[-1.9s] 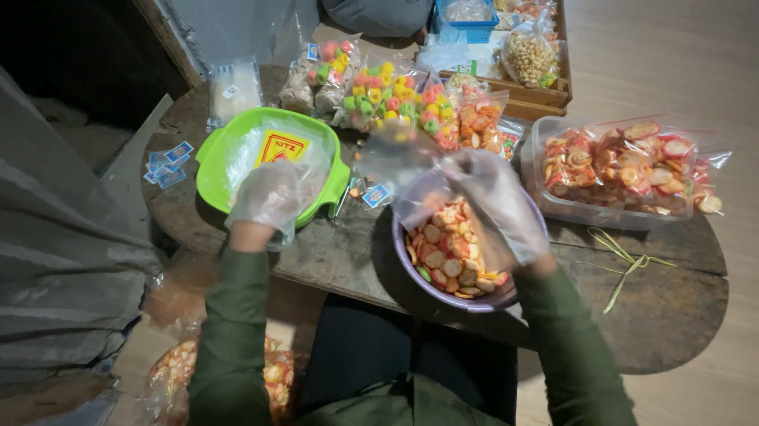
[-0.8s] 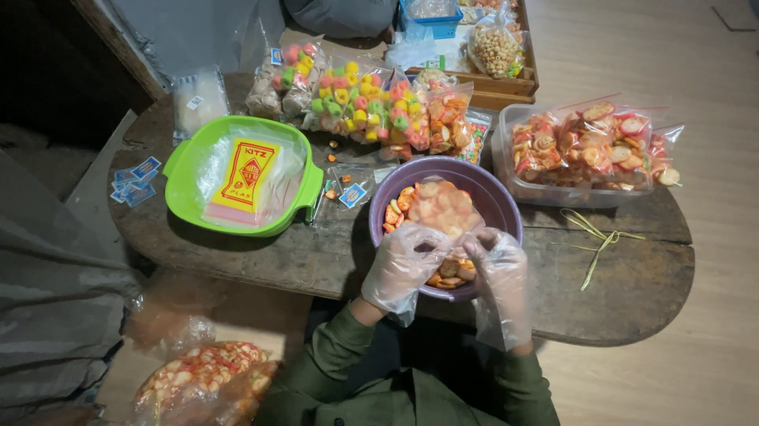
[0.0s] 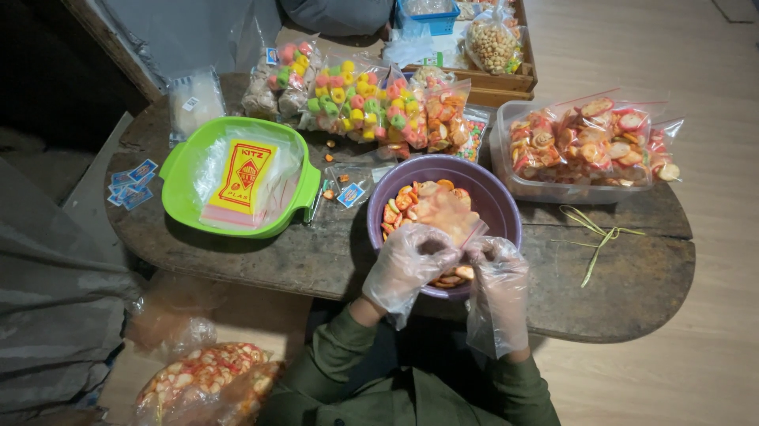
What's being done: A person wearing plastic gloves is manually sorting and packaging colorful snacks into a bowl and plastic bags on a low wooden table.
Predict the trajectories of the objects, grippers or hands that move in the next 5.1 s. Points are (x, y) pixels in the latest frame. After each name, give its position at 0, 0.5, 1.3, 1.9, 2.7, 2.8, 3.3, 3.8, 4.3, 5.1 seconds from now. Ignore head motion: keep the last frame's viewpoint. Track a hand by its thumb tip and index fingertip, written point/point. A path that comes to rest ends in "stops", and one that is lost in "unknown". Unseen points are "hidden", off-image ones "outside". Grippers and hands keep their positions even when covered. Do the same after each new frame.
small clear zip bag: (447, 220) (446, 223) (449, 222) (446, 235) (442, 234) (431, 244) (448, 228) (454, 223) (440, 238) (424, 226)
left hand: (455, 254)/(451, 247) (461, 252)/(452, 242) (460, 270)/(454, 258) (430, 255)/(425, 247) (470, 299)/(471, 280) (472, 297)/(472, 279) (485, 295)/(482, 275) (430, 226)/(418, 184) (414, 229)/(416, 220) (476, 270)/(495, 231)
right hand: (470, 240)/(477, 240) (458, 247)/(463, 246) (467, 263)/(477, 256) (479, 256)/(484, 255) (466, 269)/(475, 238) (466, 269)/(469, 241) (471, 266)/(484, 227) (451, 259)/(470, 218) (446, 285)/(473, 236) (453, 278)/(473, 267)

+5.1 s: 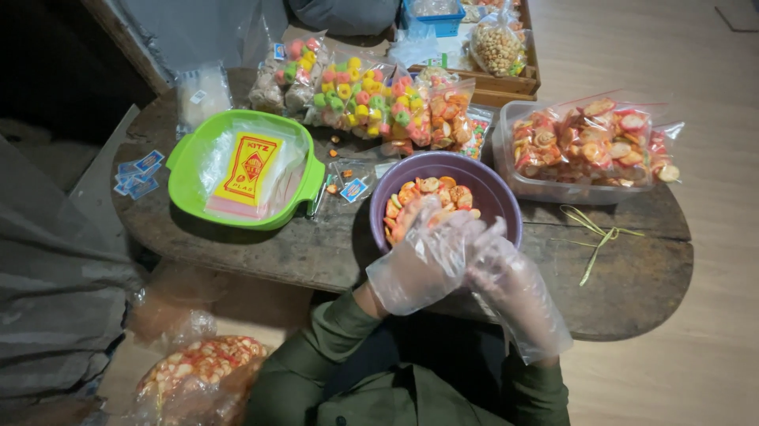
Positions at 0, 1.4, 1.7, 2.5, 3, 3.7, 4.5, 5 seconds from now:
small clear zip bag: (427, 220) (412, 202) (424, 206) (443, 209) (445, 212) (449, 217) (444, 212) (459, 212)
handful of red and white crackers: hidden hidden (472, 224) (462, 204) (461, 214) hidden hidden hidden
left hand: (478, 264)/(497, 225) (438, 204)/(423, 182) (444, 215)/(427, 181) (465, 208)/(447, 189) (463, 221)/(447, 189) (465, 234)/(452, 191) (458, 235)/(456, 185) (448, 245)/(452, 196)
right hand: (455, 272)/(474, 262) (461, 247)/(459, 242) (466, 239)/(462, 225) (463, 210)/(456, 187) (444, 218)/(451, 214) (457, 226)/(454, 224) (467, 223)/(466, 221) (495, 203)/(497, 208)

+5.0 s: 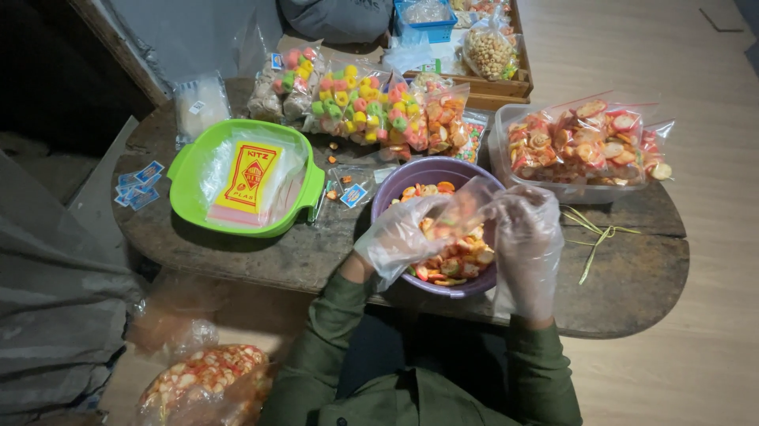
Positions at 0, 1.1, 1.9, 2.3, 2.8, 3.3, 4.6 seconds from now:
small clear zip bag: (460, 213) (458, 222) (421, 210) (420, 210) (426, 214) (445, 212) (452, 218)
handful of red and white crackers: hidden hidden hidden hidden (456, 235) (481, 202) hidden
left hand: (449, 246)/(453, 198) (459, 280)/(446, 184) (448, 219)/(429, 195) (445, 225)/(430, 195) (451, 223)/(433, 196) (464, 227)/(445, 194) (463, 229)/(450, 191)
right hand: (495, 203)/(497, 209) (485, 223)/(481, 231) (436, 273)/(452, 234) (443, 263)/(442, 256) (432, 247)/(448, 229) (473, 216)/(474, 191) (484, 219)/(471, 211)

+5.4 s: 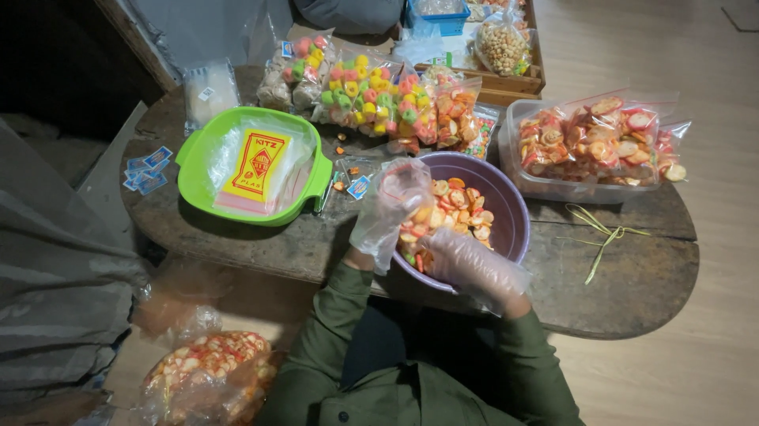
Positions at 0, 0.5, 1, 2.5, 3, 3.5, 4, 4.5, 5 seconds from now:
small clear zip bag: (410, 195) (412, 202) (452, 220) (461, 232) (464, 236) (475, 235) (473, 233) (479, 237) (472, 246)
handful of red and white crackers: hidden (459, 227) (479, 210) hidden hidden hidden hidden hidden hidden
left hand: (426, 201)/(417, 164) (436, 211)/(427, 172) (473, 225)/(458, 199) (410, 209)/(446, 192) (445, 228)/(442, 221) (455, 242)/(454, 212) (469, 255)/(456, 208) (475, 259)/(468, 215) (485, 274)/(489, 224)
right hand: (443, 225)/(425, 217) (454, 221)/(456, 206) (468, 223)/(471, 196) (492, 234)/(476, 220) (467, 241)/(467, 229) (526, 231)/(526, 230) (526, 248)/(522, 224) (501, 242)/(516, 235) (488, 247)/(499, 244)

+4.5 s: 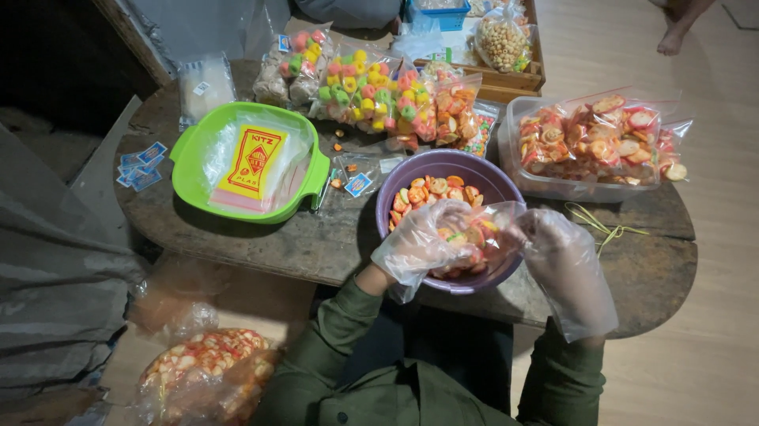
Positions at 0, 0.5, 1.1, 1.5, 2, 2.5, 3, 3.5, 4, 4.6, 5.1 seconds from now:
small clear zip bag: (480, 233) (473, 242) (474, 246) (470, 241) (472, 242) (471, 240) (465, 243) (465, 244) (457, 250) (470, 228) (474, 235)
left hand: (475, 255)/(469, 211) (485, 271)/(490, 220) (480, 254)/(480, 225) (478, 250)/(480, 220) (483, 260)/(489, 227) (468, 262)/(478, 216) (459, 228)/(456, 215) (462, 225)/(456, 220) (462, 226)/(460, 219) (461, 246)/(456, 219) (479, 272)/(472, 201)
right hand: (502, 238)/(517, 231) (489, 243)/(500, 240) (486, 242)/(495, 236) (488, 244)/(502, 232) (499, 245)/(489, 238) (482, 241)/(503, 231) (492, 248)/(491, 231) (475, 246)/(483, 237) (454, 251)/(461, 246) (487, 232)/(493, 224) (484, 243)/(492, 241)

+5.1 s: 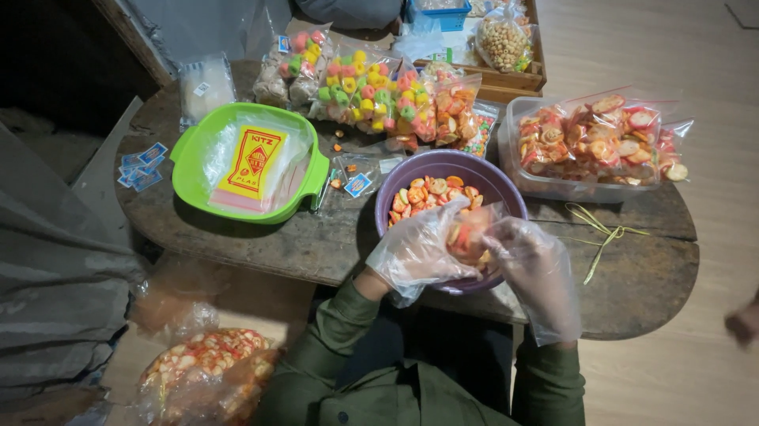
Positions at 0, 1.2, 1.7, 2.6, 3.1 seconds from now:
small clear zip bag: (472, 235) (458, 241) (440, 226) (443, 220) (447, 225)
left hand: (477, 272)/(470, 201) (477, 242)/(465, 211) (458, 242)/(447, 205) (459, 242)/(452, 200) (463, 240)/(452, 201)
right hand: (482, 243)/(490, 241) (462, 251)/(461, 246) (505, 230)/(498, 227) (428, 269)/(440, 257) (459, 237)/(466, 228)

